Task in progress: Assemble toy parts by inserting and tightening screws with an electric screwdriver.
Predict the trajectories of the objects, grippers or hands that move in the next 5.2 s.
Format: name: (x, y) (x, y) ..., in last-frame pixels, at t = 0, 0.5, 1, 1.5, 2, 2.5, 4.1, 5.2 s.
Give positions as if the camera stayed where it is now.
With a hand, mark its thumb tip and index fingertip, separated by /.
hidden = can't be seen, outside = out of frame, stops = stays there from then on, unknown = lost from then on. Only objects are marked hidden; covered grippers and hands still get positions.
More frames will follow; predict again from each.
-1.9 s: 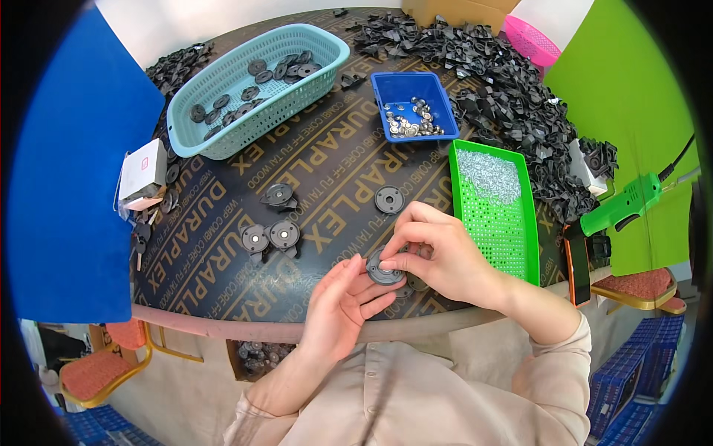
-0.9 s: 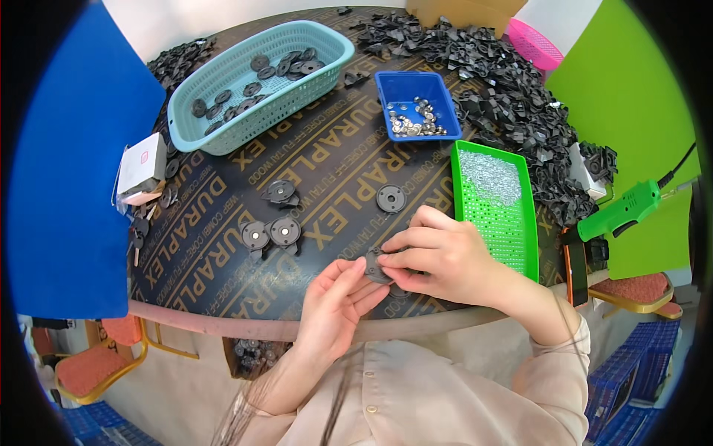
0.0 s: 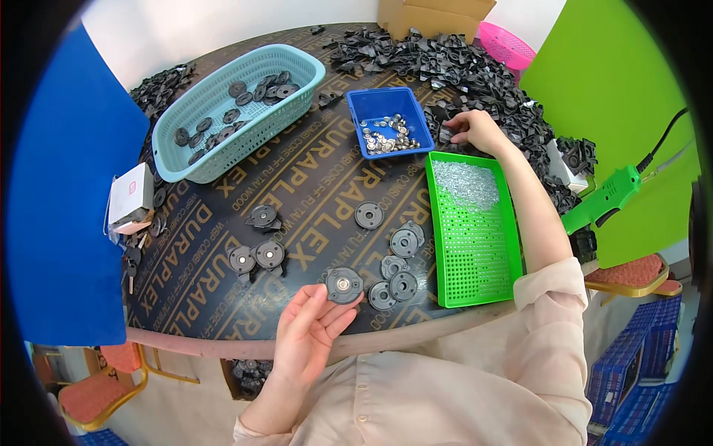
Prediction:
black plastic disc: (343, 284) (356, 280) (356, 284) (350, 309) (257, 297) stops
black plastic disc: (402, 285) (402, 285) (402, 285) (402, 285) (402, 285) (377, 294) (354, 290) (337, 298)
black plastic lever piece: (448, 134) (369, 277) (362, 281) (354, 315) (268, 312) stops
black plastic lever piece: hidden hidden hidden hidden hidden hidden (453, 116) (393, 204)
small silver metal insert: (343, 284) (359, 279) (319, 287) (285, 293) (256, 298) stops
small silver metal insert: hidden hidden hidden hidden hidden hidden (353, 290) (338, 298)
left hand: (315, 289)/(326, 289) (336, 286)/(345, 288) (346, 289)/(354, 290) (338, 303)/(351, 295) (265, 324)/(267, 304) (380, 317)/(380, 299) (326, 284)/(344, 286) (309, 295)/(329, 294)
right hand: (455, 140)/(446, 123) (408, 274)/(386, 254) (394, 290)/(374, 270) (388, 309)/(363, 287) (378, 152)/(372, 134) (390, 121)/(393, 118) (463, 117)/(461, 110) (408, 194)/(391, 185)

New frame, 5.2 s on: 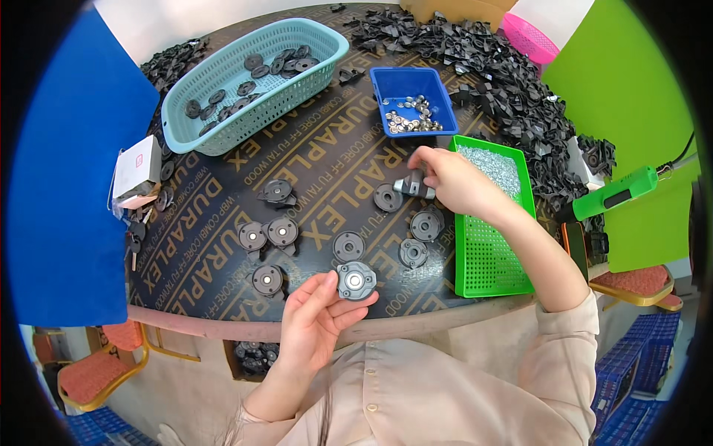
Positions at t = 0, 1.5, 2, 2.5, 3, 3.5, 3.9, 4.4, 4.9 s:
black plastic disc: (355, 281) (342, 249) (314, 183) stops
black plastic disc: (349, 246) (349, 246) (349, 246) (377, 265) (383, 269) (379, 262) (379, 271) (396, 272) (385, 268)
black plastic lever piece: (414, 186) (356, 246) (336, 224) (317, 204) stops
small silver metal insert: (355, 281) hidden hidden (316, 187) stops
small silver metal insert: hidden hidden hidden hidden hidden hidden (419, 103) (407, 166) (384, 267)
left hand: (323, 276)/(345, 276) (347, 269)/(342, 232) (334, 230)/(342, 203) (372, 263)/(373, 259) (360, 255)/(385, 258) (355, 255)/(381, 252) (365, 249)/(383, 253) (371, 255)/(403, 253) (364, 264)/(389, 264)
right hand: (431, 177)/(413, 166) (412, 178)/(405, 145) (397, 129)/(399, 119) (398, 126)/(397, 115) (408, 128)/(404, 117) (419, 113)/(407, 106) (422, 112)/(417, 101) (408, 270)/(401, 270) (444, 185)/(443, 179)

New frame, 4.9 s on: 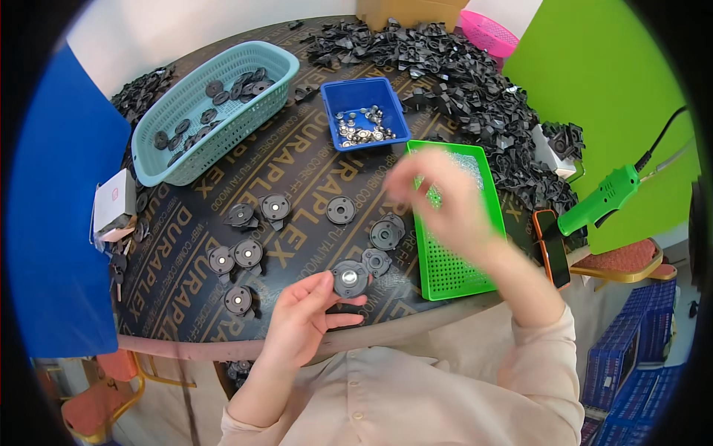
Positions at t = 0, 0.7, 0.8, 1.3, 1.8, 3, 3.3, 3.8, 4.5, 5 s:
black plastic disc: (349, 279) (336, 287) (316, 284) (307, 287) (339, 296) (282, 265) stops
black plastic disc: (375, 262) (375, 262) (375, 262) (375, 262) (375, 262) hidden hidden (359, 274) (354, 283) (360, 284)
black plastic lever piece: hidden (415, 169) (372, 272) (350, 286) (351, 296) (292, 282) stops
small silver metal insert: (349, 278) (337, 286) (317, 284) (309, 286) hidden (282, 265) stops
left hand: (327, 276)/(354, 275) (311, 282)/(341, 278) (290, 284)/(319, 275) (281, 286)/(305, 279) (315, 287)/(345, 286) (380, 292)/(387, 262) (367, 297)/(373, 272) (344, 277)/(342, 262) (340, 280)/(352, 257) (340, 286)/(355, 272)
right hand: (401, 191)/(398, 186) (425, 147)/(418, 143) (368, 250)/(363, 248) (366, 305)/(353, 289) (378, 300)/(360, 291) (360, 130)/(360, 124) (371, 121)/(371, 116) (370, 275)/(374, 268) (389, 309)/(385, 305) (369, 290)/(371, 278)

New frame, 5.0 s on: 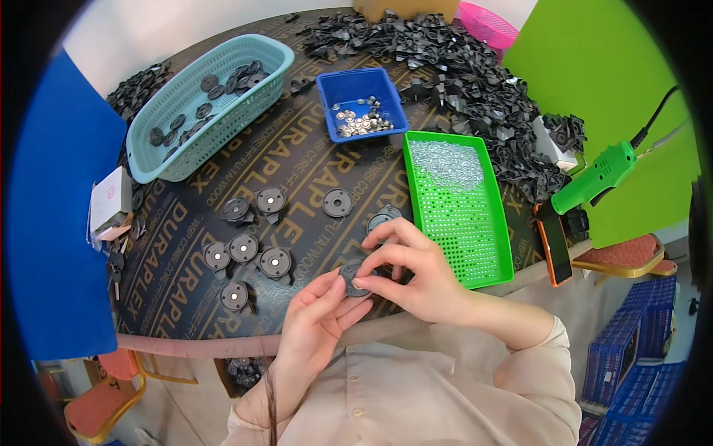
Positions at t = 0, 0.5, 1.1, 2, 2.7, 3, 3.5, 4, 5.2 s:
black plastic disc: (354, 279) (351, 279) (344, 279) (355, 273) (350, 277) (355, 278) (350, 286) hidden (294, 217)
black plastic disc: (338, 203) (338, 203) (338, 203) (338, 203) (338, 203) (338, 203) (338, 203) (338, 203) (354, 254)
black plastic lever piece: hidden hidden (441, 111) (379, 260) (381, 267) (380, 267) (362, 286) hidden (307, 231)
small silver metal insert: hidden (352, 279) (344, 278) (354, 274) (351, 279) (355, 278) hidden hidden (294, 217)
left hand: (333, 281)/(349, 267) (328, 282)/(342, 271) (318, 282)/(337, 269) (328, 281)/(346, 267) (338, 281)/(344, 267) (331, 278)/(347, 269) (333, 281)/(357, 276) (308, 252)/(318, 223) (331, 263)/(345, 244)
right hand: (363, 285)/(365, 273) (451, 120)/(464, 114) (446, 119)/(444, 106) (404, 268)/(388, 256) (407, 276)/(391, 262) (406, 278)/(387, 265) (392, 289)/(369, 281) (376, 128)/(369, 112) (356, 250)/(357, 241)

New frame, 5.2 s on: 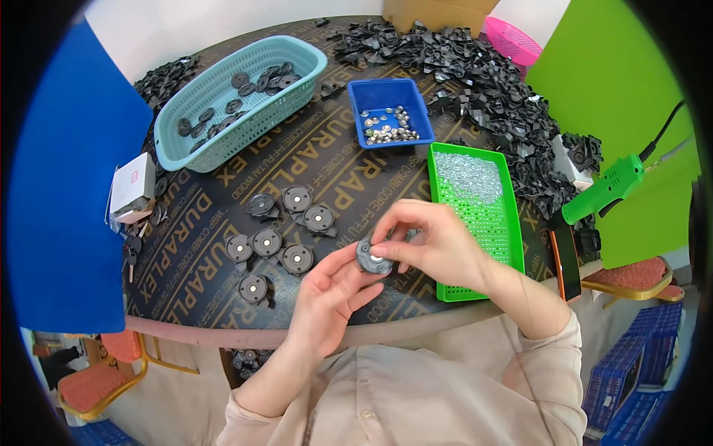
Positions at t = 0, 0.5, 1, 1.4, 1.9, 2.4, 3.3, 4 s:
black plastic disc: (374, 256) (368, 269) (363, 293) (373, 298) (374, 300) (371, 310) hidden (331, 178)
black plastic disc: (403, 234) (403, 234) (403, 234) (403, 234) (403, 234) (403, 234) (403, 234) (369, 248)
black plastic lever piece: hidden hidden (471, 109) (417, 257) (380, 297) (382, 307) hidden (340, 191)
small silver metal insert: (377, 255) (368, 269) (362, 293) (372, 298) hidden hidden hidden (331, 177)
left hand: (353, 263)/(366, 246) (341, 276)/(352, 263) (348, 278)/(368, 281) (360, 269)/(382, 287) (339, 256)/(384, 288) (349, 263)/(383, 295) (346, 206)/(344, 180) (362, 254)/(365, 228)
right hand: (378, 252)/(379, 244) (474, 117)/(482, 104) (474, 129)/(473, 100) (437, 272)/(423, 236) (408, 295)/(389, 294) (408, 306)/(392, 305) (382, 141)/(377, 132) (398, 165)/(386, 148)

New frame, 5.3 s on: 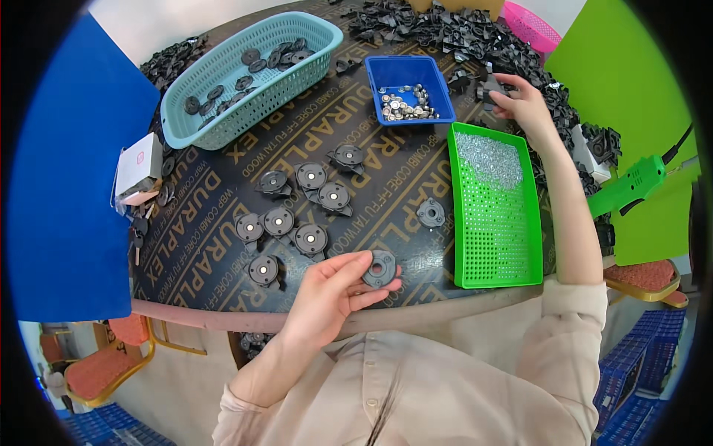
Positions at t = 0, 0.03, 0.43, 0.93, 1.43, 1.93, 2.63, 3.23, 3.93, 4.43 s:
black plastic disc: (379, 269) (374, 266) (351, 241) (380, 256) (380, 278) (363, 273) (365, 276) (376, 279) (367, 302) (293, 268)
black plastic disc: (431, 213) (431, 213) (431, 213) (431, 213) (431, 213) (431, 213) (431, 213) (431, 213) (431, 213) (414, 226)
black plastic lever piece: (492, 90) (487, 93) (392, 292) (397, 296) (404, 300) (404, 300) (408, 284) (410, 279) (376, 302) hidden
small silver metal insert: hidden hidden hidden hidden (383, 275) (363, 273) (366, 276) (377, 279) hidden hidden
left hand: (361, 254)/(380, 256) (360, 252)/(379, 255) (331, 235)/(356, 232) (359, 247)/(374, 248) (361, 265)/(380, 266) (341, 267)/(366, 264) (339, 267)/(366, 267) (341, 262)/(376, 269) (371, 315)/(374, 293) (316, 309)/(326, 284)
right hand: (490, 93)/(487, 83) (490, 91)/(488, 83) (398, 310)/(387, 297) (393, 298)/(375, 286) (395, 280)/(400, 269) (430, 270)/(422, 250) (433, 286)/(431, 267) (438, 285)/(436, 263) (437, 290)/(430, 273) (429, 238)/(413, 212)

